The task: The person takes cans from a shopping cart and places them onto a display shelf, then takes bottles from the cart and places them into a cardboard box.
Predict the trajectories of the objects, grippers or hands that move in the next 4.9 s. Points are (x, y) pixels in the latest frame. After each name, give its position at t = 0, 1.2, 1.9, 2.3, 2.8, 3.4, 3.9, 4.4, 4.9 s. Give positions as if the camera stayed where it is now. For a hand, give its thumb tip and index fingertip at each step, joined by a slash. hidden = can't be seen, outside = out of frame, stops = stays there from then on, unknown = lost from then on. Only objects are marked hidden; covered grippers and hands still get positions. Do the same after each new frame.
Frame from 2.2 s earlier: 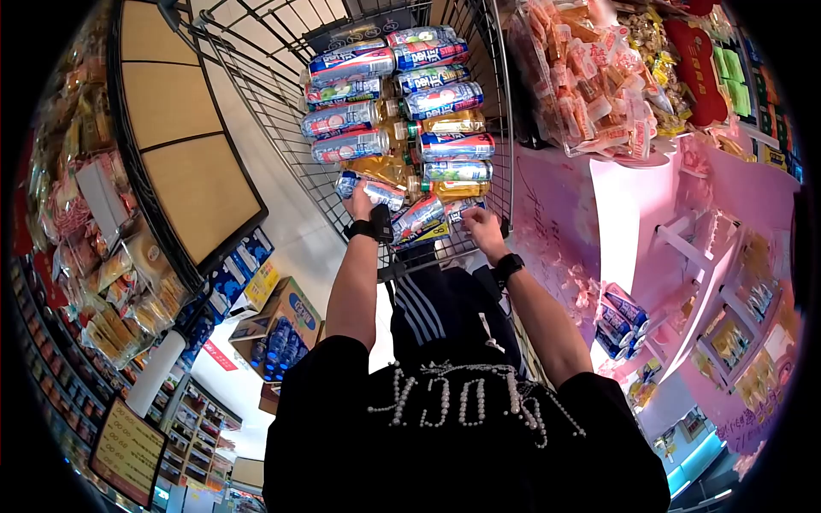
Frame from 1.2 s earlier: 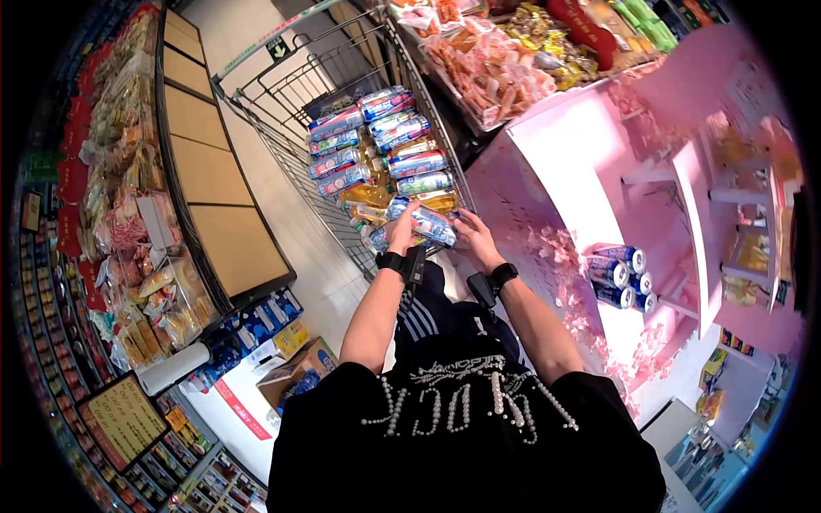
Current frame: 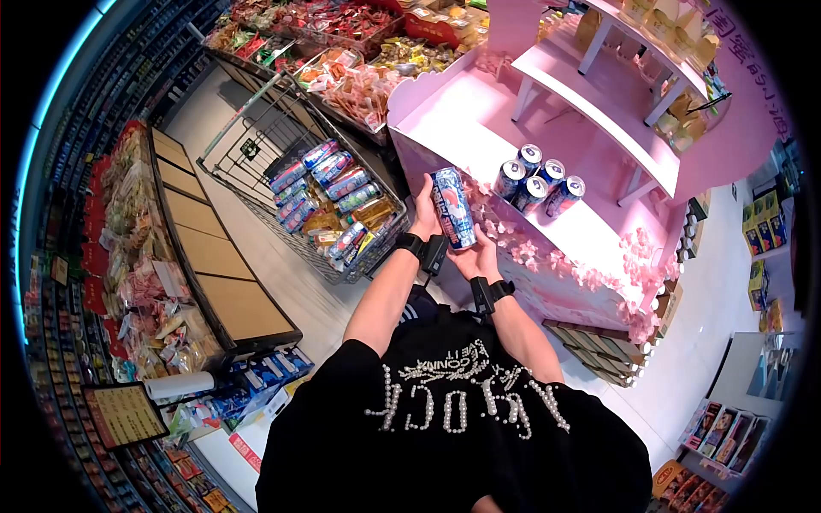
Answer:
blue peach drink can: (453, 208) (452, 210) (566, 203) (569, 207) (556, 211) stops
left hand: (425, 169)/(457, 180) (423, 174)/(453, 184) (577, 184)/(574, 185) (557, 220)/(554, 194) (546, 227)/(543, 209) (445, 225)/(449, 223) (359, 229)/(365, 228) (382, 228)/(382, 227) (373, 217)/(379, 221)
right hand: (478, 221)/(461, 218) (477, 222)/(458, 220) (548, 218)/(555, 203) (551, 218)/(571, 200) (542, 218)/(560, 204) (495, 244)/(497, 237) (395, 203)/(393, 202) (378, 211)/(388, 209) (379, 212)/(385, 210)

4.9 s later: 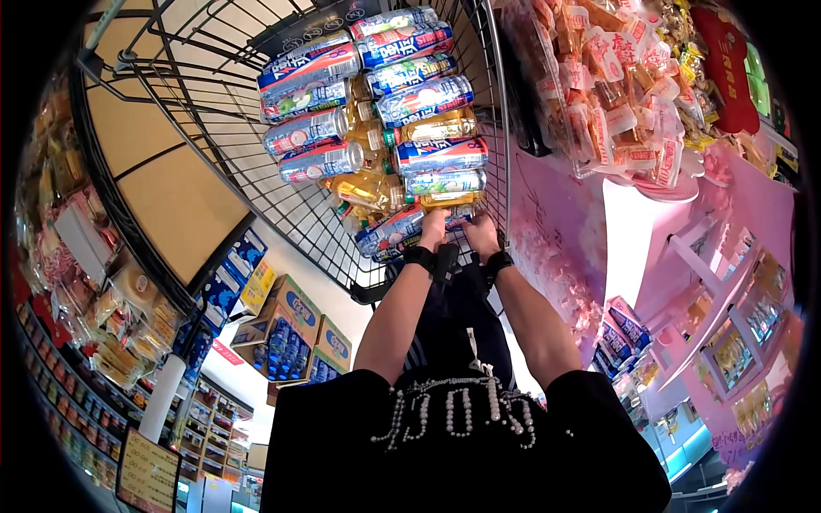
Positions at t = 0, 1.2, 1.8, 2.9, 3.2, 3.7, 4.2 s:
blue peach drink can: (455, 221) (490, 275) (591, 417) (588, 442) (584, 445) (583, 445) (623, 452)
left hand: (447, 206)/(450, 211) (457, 251)/(464, 244) (612, 402)/(619, 391) (621, 424)/(623, 413) (616, 428)/(616, 423) (613, 428)/(613, 424) (654, 437)/(644, 434)
right hand: (464, 218)/(470, 211) (508, 290)/(515, 271) (592, 402)/(587, 388) (589, 424)/(583, 421) (586, 422)/(580, 418) (586, 420)/(579, 415) (620, 437)/(627, 424)

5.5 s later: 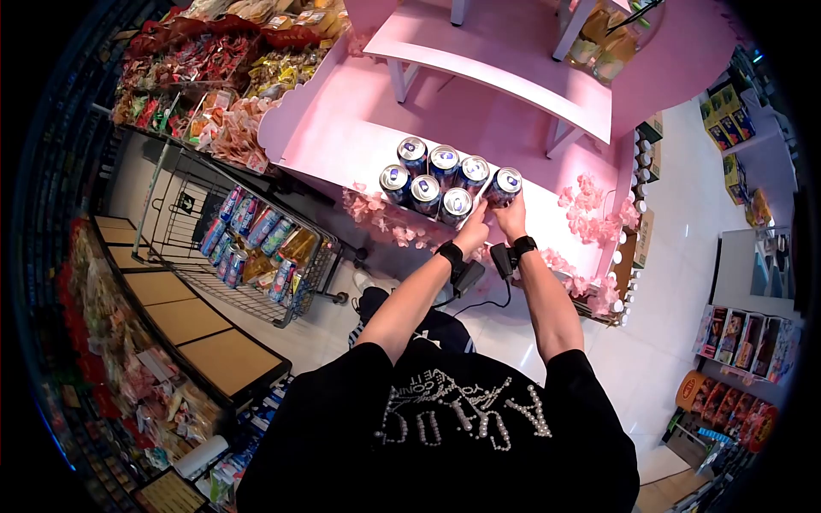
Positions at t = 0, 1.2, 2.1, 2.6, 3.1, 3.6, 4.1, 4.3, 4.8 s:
blue and red drink can: (244, 214) (244, 214) (237, 213) (224, 217) (224, 199) (272, 178) (287, 185) (286, 185) (288, 172)
left hand: (483, 226)/(482, 194) (286, 286)/(291, 281) (242, 246)/(248, 242) (237, 240)/(245, 241) (214, 210)/(225, 204) (263, 182)/(277, 182) (278, 191)/(292, 192) (277, 192)/(291, 193) (276, 169)/(291, 172)
right hand: (490, 201)/(506, 179) (322, 243)/(319, 242) (237, 222)/(229, 213) (225, 219)/(214, 211) (206, 202)/(217, 189) (269, 150)/(267, 158) (300, 154)/(289, 165) (297, 156)/(288, 164) (276, 173)/(295, 157)

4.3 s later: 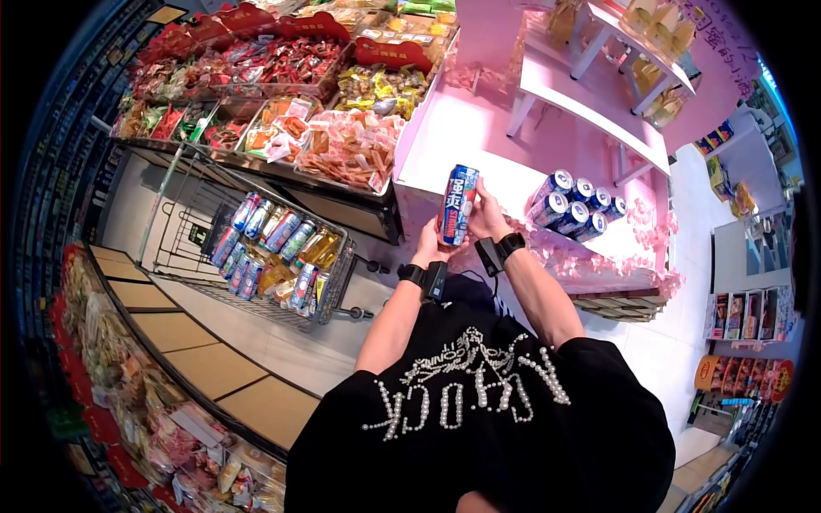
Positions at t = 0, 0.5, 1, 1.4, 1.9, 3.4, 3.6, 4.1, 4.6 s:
blue and red drink can: (458, 205) (454, 192) (438, 130) (429, 134) stops
blue and red drink can: (282, 230) (282, 230) (282, 230) (282, 230) (282, 230) (250, 237) (262, 235) (326, 221) (332, 240)
left hand: (440, 213)/(458, 215) (428, 188)/(445, 193) (428, 163)/(422, 155) (427, 167)/(420, 156) (325, 225)/(331, 220) (249, 245)/(256, 248) (259, 247)/(264, 249) (315, 193)/(325, 199) (326, 215)/(348, 213)
right hand: (481, 176)/(458, 184) (451, 191)/(456, 177) (427, 138)/(445, 118) (422, 145)/(434, 121) (398, 199)/(398, 192) (336, 244)/(337, 241) (314, 225)/(321, 220) (366, 218)/(365, 218) (366, 251)/(355, 250)

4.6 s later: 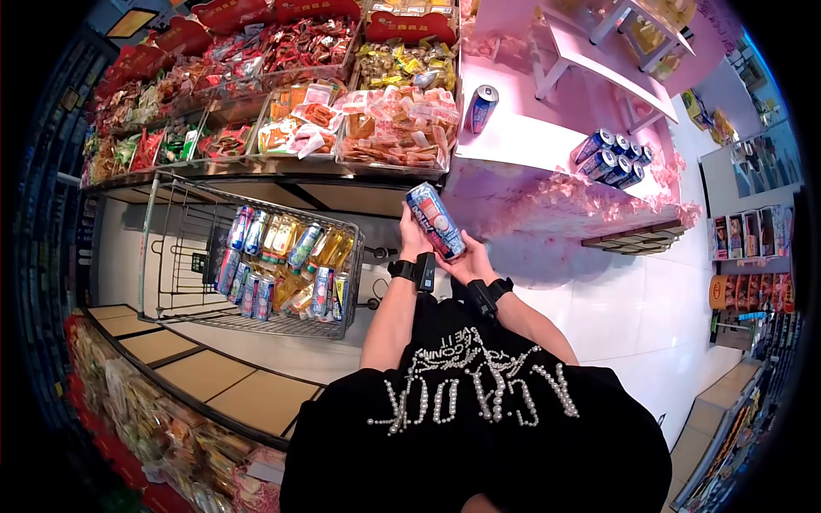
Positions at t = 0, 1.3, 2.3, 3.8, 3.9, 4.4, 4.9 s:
blue and red drink can: (435, 222) (440, 209) (509, 114) stops
left hand: (403, 198)/(428, 192) (411, 181)/(438, 180) (505, 133)/(503, 126) (299, 287)/(303, 282) (285, 295)/(289, 291) (252, 297)/(261, 291) (266, 283)/(272, 279)
right hand: (463, 227)/(446, 230) (462, 209)/(447, 211) (502, 121)/(513, 103) (385, 225)/(382, 224) (367, 231)/(365, 232) (336, 241)/(337, 243) (360, 235)/(359, 236)

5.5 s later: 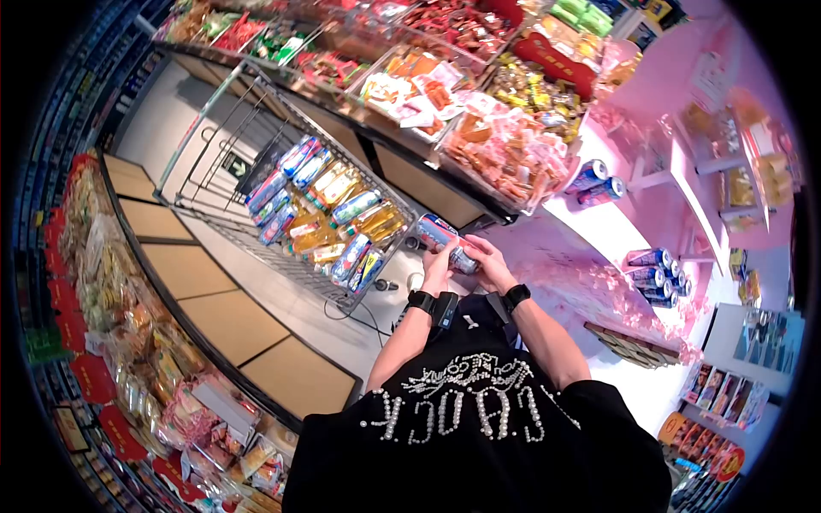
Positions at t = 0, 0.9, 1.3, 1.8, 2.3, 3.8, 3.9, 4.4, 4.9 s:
blue and red drink can: (448, 244) (522, 256) (526, 246) (518, 239) (514, 235) (594, 199) (590, 198) (580, 194) (575, 196)
left hand: (454, 236)/(450, 237) (510, 201)/(529, 217) (522, 185)/(542, 202) (502, 187)/(533, 205) (497, 186)/(528, 203) (579, 216)/(582, 187) (574, 217)/(579, 185) (570, 222)/(567, 195) (418, 262)/(415, 254)
right hand: (468, 244)/(466, 234) (540, 268)/(521, 259) (542, 263)/(523, 254) (538, 261)/(519, 251) (533, 257)/(515, 249) (579, 213)/(595, 191) (578, 209)/(595, 188) (574, 202)/(587, 190) (496, 233)/(494, 230)

